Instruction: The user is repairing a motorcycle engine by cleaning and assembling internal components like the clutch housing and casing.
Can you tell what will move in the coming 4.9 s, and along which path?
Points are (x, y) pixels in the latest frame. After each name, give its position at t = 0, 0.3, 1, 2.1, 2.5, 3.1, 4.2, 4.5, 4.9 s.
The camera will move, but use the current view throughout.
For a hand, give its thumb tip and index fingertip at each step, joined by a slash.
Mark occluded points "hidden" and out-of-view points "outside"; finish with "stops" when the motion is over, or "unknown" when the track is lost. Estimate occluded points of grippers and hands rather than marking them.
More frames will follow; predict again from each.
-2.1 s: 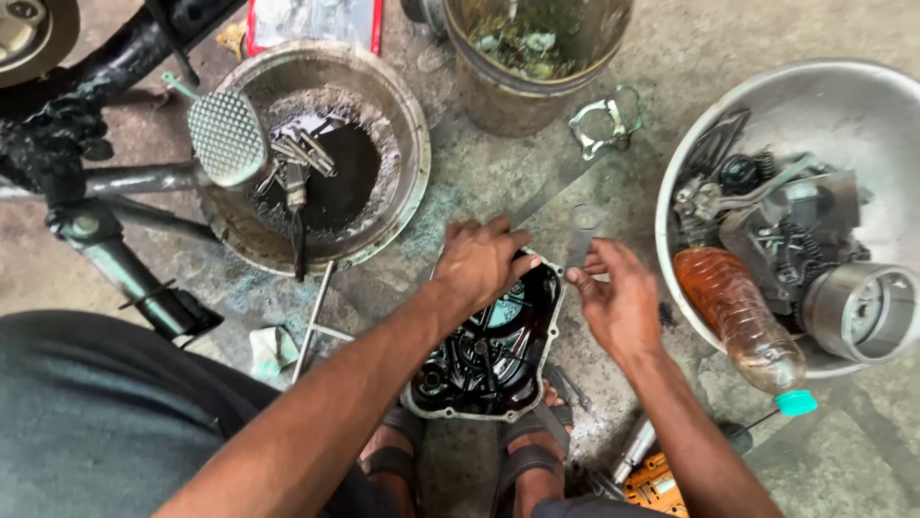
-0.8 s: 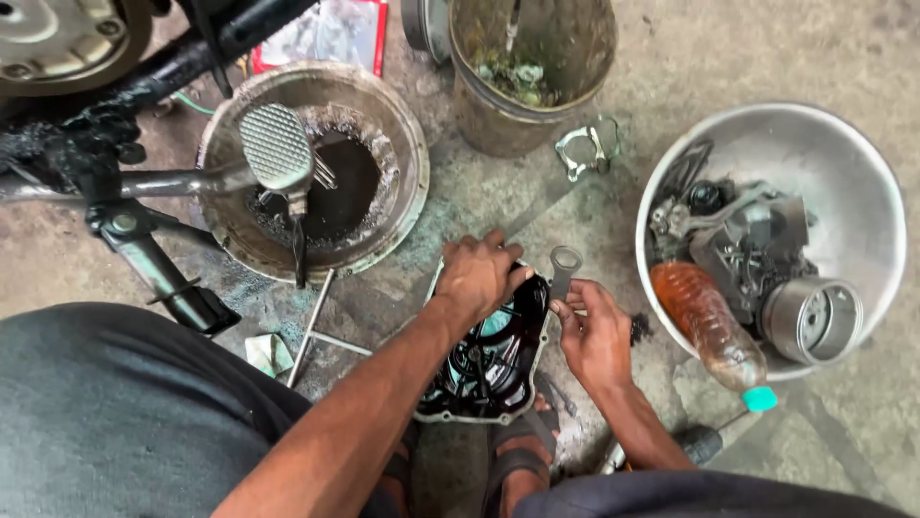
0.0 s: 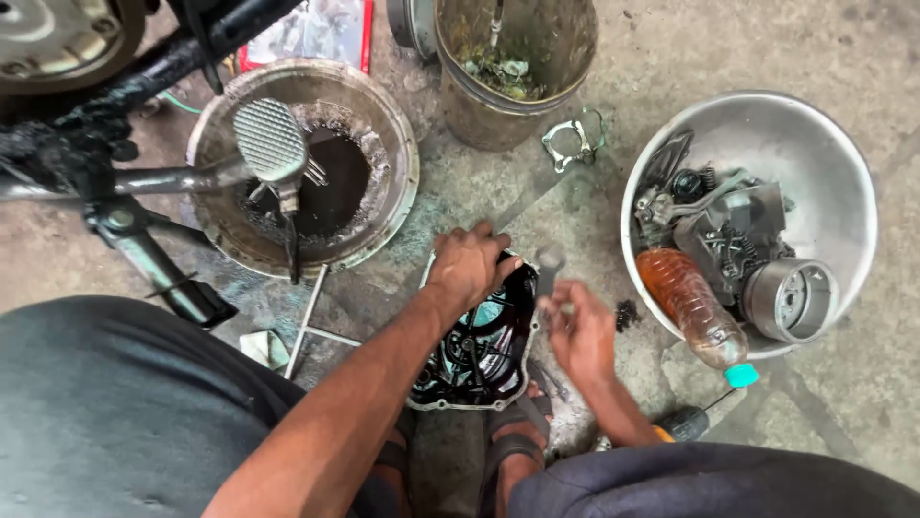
flat metal ring spanner: (546, 279) (547, 279) (548, 283) (538, 299) (545, 292) (546, 288) (541, 282) (540, 292) (548, 283)
right hand: (550, 303)/(551, 285) (544, 295)/(552, 283) (553, 294)/(556, 283) (538, 317)/(547, 303) (543, 308)/(549, 295) (548, 303)/(556, 297) (539, 301)/(549, 291) (538, 306)/(549, 297) (550, 301)/(558, 290)

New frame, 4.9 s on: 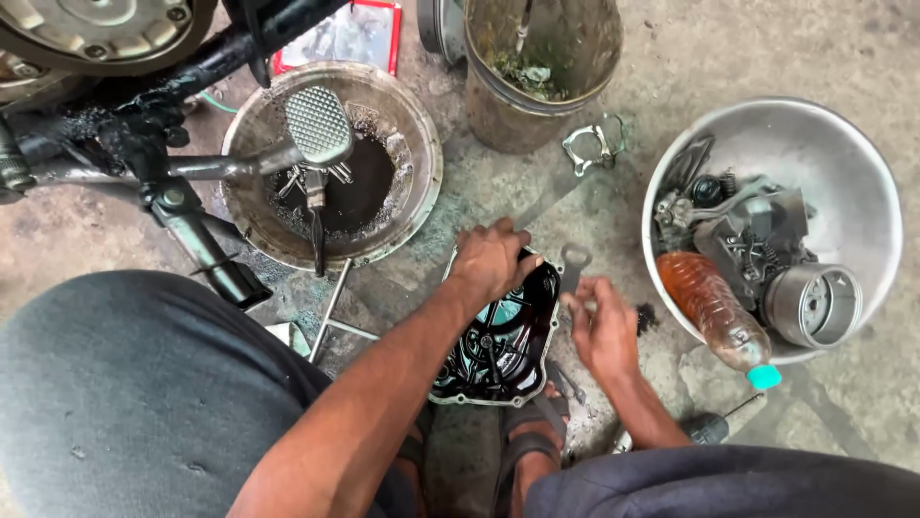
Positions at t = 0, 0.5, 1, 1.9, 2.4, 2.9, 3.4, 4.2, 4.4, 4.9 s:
oily black engine clutch cover: (493, 327) (491, 332) (491, 330) (494, 329) (495, 330) (481, 347) (481, 337) stops
flat metal ring spanner: (569, 279) (565, 280) (557, 286) (620, 311) (588, 318) (569, 323) hidden hidden hidden hidden
left hand: (538, 260)/(524, 244) (537, 263)/(524, 245) (538, 261)/(523, 245) (538, 263)/(523, 246) (534, 261)/(516, 246) (510, 269)/(492, 257) (507, 265)/(495, 250) stops
right hand: (571, 297)/(579, 286) (572, 294)/(574, 286) (570, 305)/(569, 291) (620, 319)/(604, 296) (571, 329)/(577, 294) (557, 321)/(547, 303) (559, 309)/(545, 290) (557, 309)/(540, 292) (564, 291)/(546, 282) (557, 293)/(546, 276)

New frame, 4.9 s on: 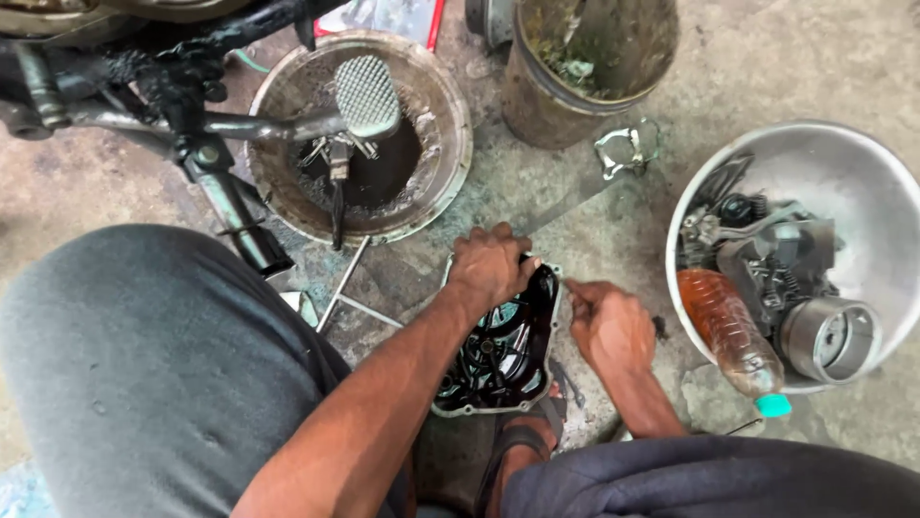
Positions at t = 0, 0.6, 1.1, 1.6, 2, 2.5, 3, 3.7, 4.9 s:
oily black engine clutch cover: (497, 335) (498, 339) (498, 339) (500, 338) (495, 340) (496, 333) (523, 312) (518, 319) (513, 319)
flat metal ring spanner: hidden hidden hidden hidden hidden (631, 338) (635, 349) (622, 387) hidden
left hand: (537, 267)/(527, 252) (538, 267)/(530, 250) (539, 268)/(530, 254) (540, 273)/(530, 258) (541, 272)/(531, 259) (498, 271)/(506, 233) (544, 242)/(538, 225) (590, 278)/(570, 253) (582, 259)/(569, 253)
right hand: (582, 298)/(572, 280) (578, 298)/(566, 283) (578, 302)/(568, 284) (585, 305)/(574, 286) (584, 331)/(573, 321) (614, 332)/(615, 311) (619, 350)/(620, 327) (613, 380)/(612, 357) (609, 378)/(604, 362)

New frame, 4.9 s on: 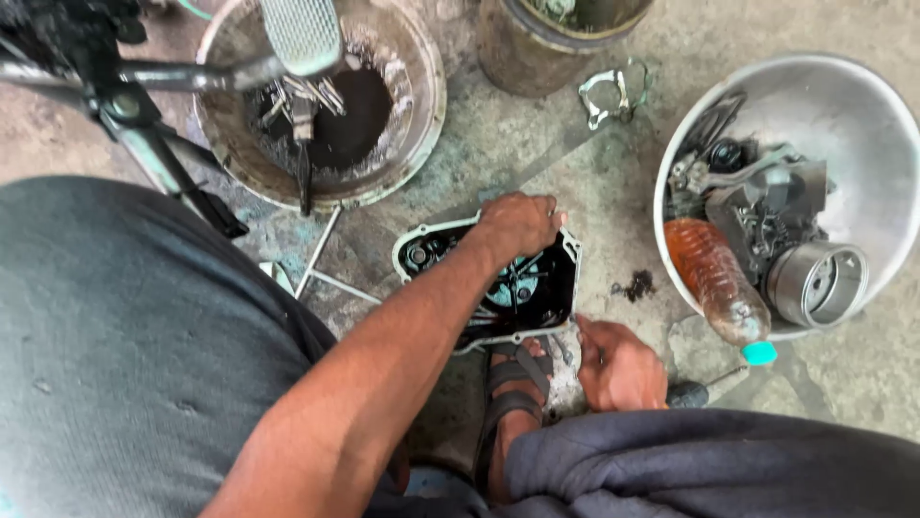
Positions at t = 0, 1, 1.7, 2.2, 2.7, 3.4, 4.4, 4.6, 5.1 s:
oily black engine clutch cover: (492, 282) (491, 285) (487, 286) (486, 290) (480, 291) (480, 290) (483, 291) (475, 293) (475, 292)
left hand: (562, 216)/(548, 211) (555, 216)/(541, 214) (553, 216)/(539, 211) (552, 216)/(539, 211) (551, 217)/(538, 210) (552, 221)/(539, 217) (550, 222)/(539, 215) (548, 218)/(535, 213) (544, 226)/(537, 215)
right hand: (588, 339)/(584, 322) (589, 303)/(587, 298) (590, 306)/(582, 291) (588, 295)/(580, 279) (589, 293)/(581, 275) (587, 284)/(580, 267) (587, 267)/(579, 248) (583, 270)/(575, 252) (591, 316)/(607, 315)

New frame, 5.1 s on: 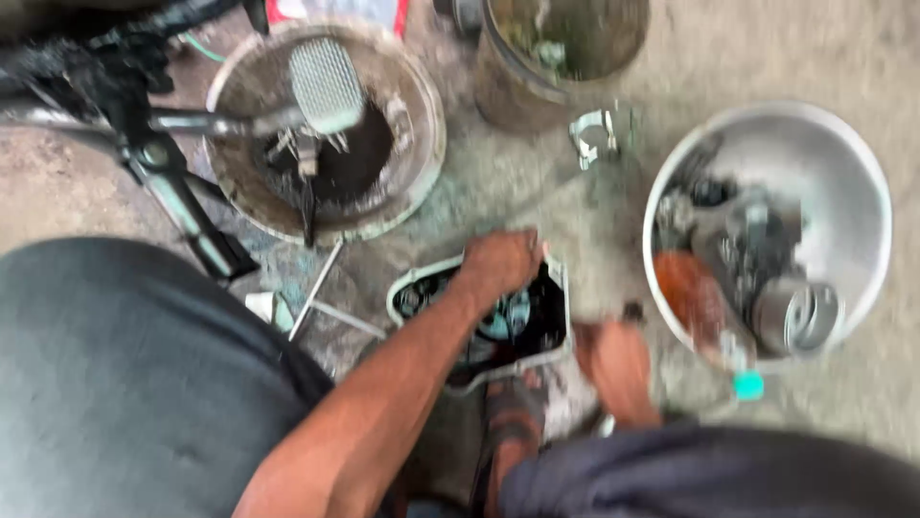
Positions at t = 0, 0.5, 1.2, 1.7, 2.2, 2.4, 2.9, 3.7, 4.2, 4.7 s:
oily black engine clutch cover: (482, 317) (493, 322) (557, 339) (557, 339) (557, 339) (557, 339) (497, 299) stops
flat metal ring spanner: hidden (655, 324) (715, 325) (727, 321) (726, 298) (662, 338) (587, 326) (583, 308) hidden hidden
left hand: (542, 252)/(535, 241) (534, 255)/(517, 251) (602, 216)/(586, 205) (689, 245)/(686, 199) (681, 259)/(650, 170) (557, 209)/(534, 182) (553, 259)/(523, 231) (530, 252)/(531, 235) stops
right hand: (588, 338)/(603, 337) (660, 346)/(657, 321) (741, 313)/(718, 274) (730, 329)/(732, 274) (734, 321)/(732, 279) (643, 329)/(648, 310) (580, 329)/(580, 317) (592, 324)/(582, 307) stops

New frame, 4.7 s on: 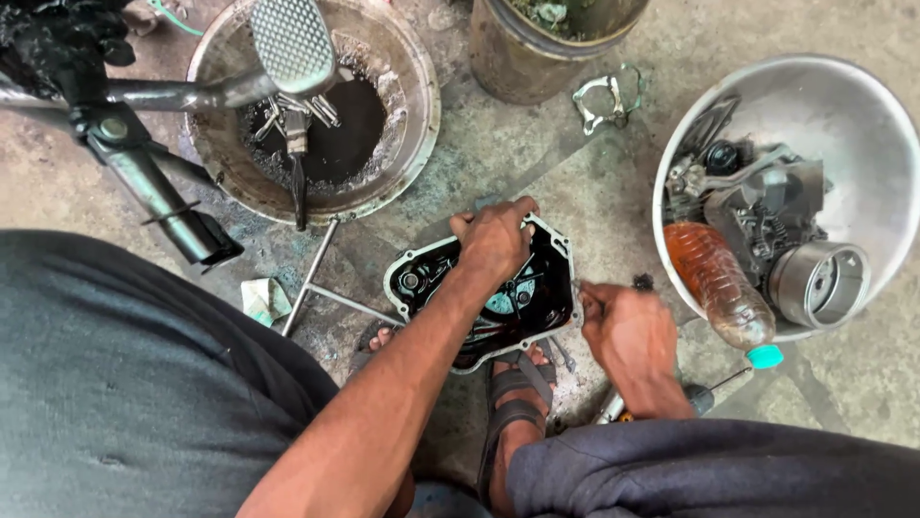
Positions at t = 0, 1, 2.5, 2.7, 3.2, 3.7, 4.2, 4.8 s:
flat metal ring spanner: hidden hidden (573, 264) hidden hidden hidden (615, 269) (663, 290)
left hand: (526, 232)/(532, 212) (525, 233)/(531, 214) (522, 237)/(528, 218) (522, 238)/(527, 219) (523, 239)/(528, 222) (523, 239)/(528, 222) (525, 240)/(530, 221) (660, 261)/(621, 272)
right hand: (591, 306)/(585, 287) (588, 299)/(580, 280) (584, 272)/(575, 254) (582, 266)/(577, 247) (578, 266)/(573, 252) (578, 269)/(574, 254) (603, 267)/(609, 252) (639, 291)/(664, 248)

